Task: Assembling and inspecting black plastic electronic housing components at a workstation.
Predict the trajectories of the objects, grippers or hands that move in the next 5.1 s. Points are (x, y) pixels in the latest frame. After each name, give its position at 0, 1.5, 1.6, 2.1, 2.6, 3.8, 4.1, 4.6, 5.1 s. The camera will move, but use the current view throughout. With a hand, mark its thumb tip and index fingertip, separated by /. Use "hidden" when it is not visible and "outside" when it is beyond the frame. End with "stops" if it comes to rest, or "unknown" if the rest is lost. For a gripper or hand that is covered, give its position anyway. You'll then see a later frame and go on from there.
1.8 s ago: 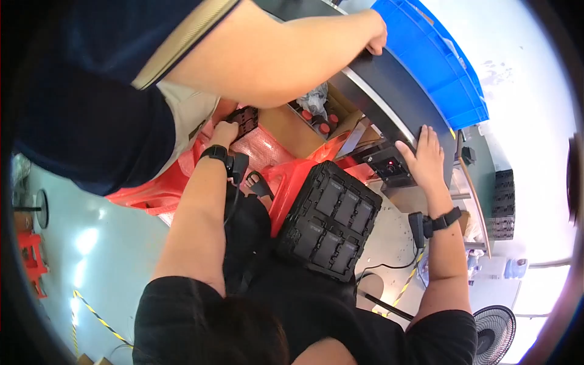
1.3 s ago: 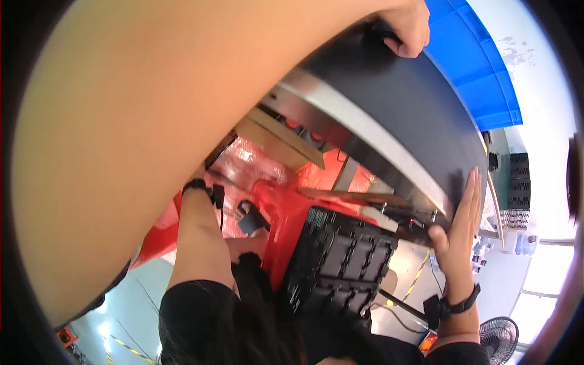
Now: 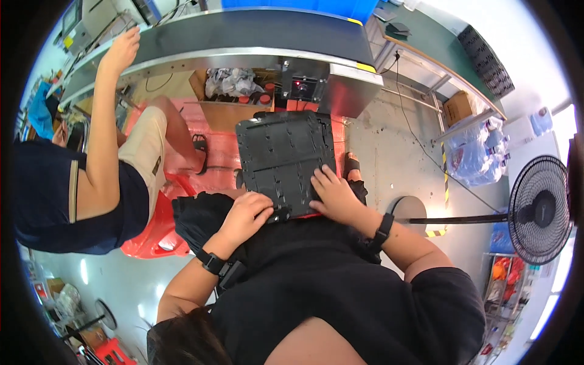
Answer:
black plastic compartment tray: (286, 164) (289, 162) (290, 162) (287, 175) stops
black rectangular housing: hidden hidden hidden hidden hidden (287, 157) (291, 151) (299, 143) (313, 151)
left hand: (268, 216)/(272, 205) (250, 167)/(245, 167) (251, 168)/(250, 173) (247, 187)/(247, 188) (250, 191)/(248, 186) (205, 197)/(197, 193) stops
right hand: (314, 202)/(314, 180) (323, 152)/(331, 171) (323, 150)/(329, 172) (321, 168)/(326, 189) (319, 161)/(329, 148) (299, 169)/(277, 134) (281, 166)/(264, 127) (303, 160)/(292, 119) (308, 182)/(315, 154)

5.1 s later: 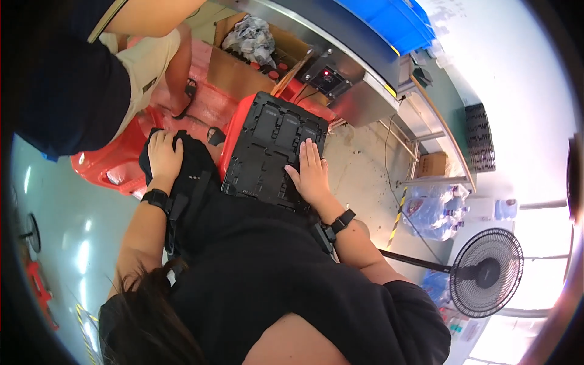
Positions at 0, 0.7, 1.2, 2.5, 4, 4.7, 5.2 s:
left hand: (179, 141)/(173, 134) (244, 165)/(226, 135) (239, 171)/(234, 160) (240, 164)/(225, 157) (251, 168)/(233, 142) (257, 165)/(239, 143) (258, 162)/(247, 146)
right hand: (289, 166)/(306, 143) (296, 172)/(299, 167) (297, 174)/(299, 176) (291, 176)/(298, 172) (299, 174)/(304, 163) (315, 157)/(343, 142) (291, 108)/(303, 110)

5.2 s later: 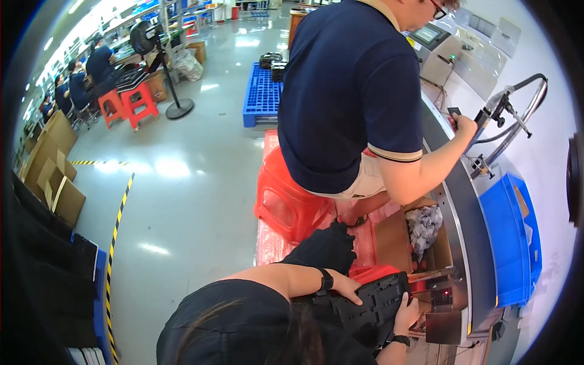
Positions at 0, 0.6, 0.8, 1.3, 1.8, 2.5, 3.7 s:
black rectangular housing: hidden hidden hidden hidden hidden (470, 225) (409, 300)
left hand: (358, 305)/(360, 290) (354, 278)/(357, 269) (354, 258)/(357, 246) (351, 259)/(348, 231) (347, 258)/(344, 230) (340, 255)/(339, 227) (340, 251)/(340, 226)
right hand: (406, 294)/(410, 303) (406, 294)/(410, 303) (407, 295)/(411, 303) (406, 295)/(410, 303) (406, 296)/(410, 304) (411, 290)/(421, 286) (404, 300)/(396, 308)

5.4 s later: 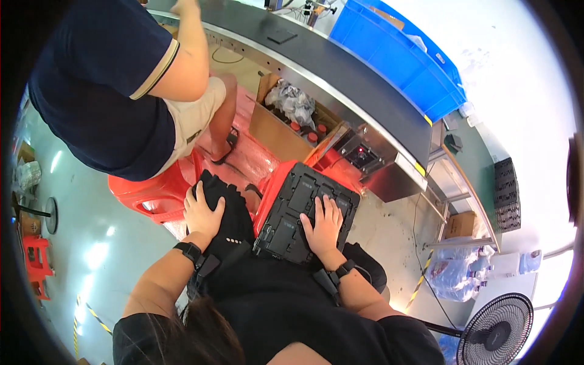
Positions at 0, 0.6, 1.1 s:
left hand: (221, 200)/(198, 181) (232, 200)/(207, 179) (233, 197)/(210, 179)

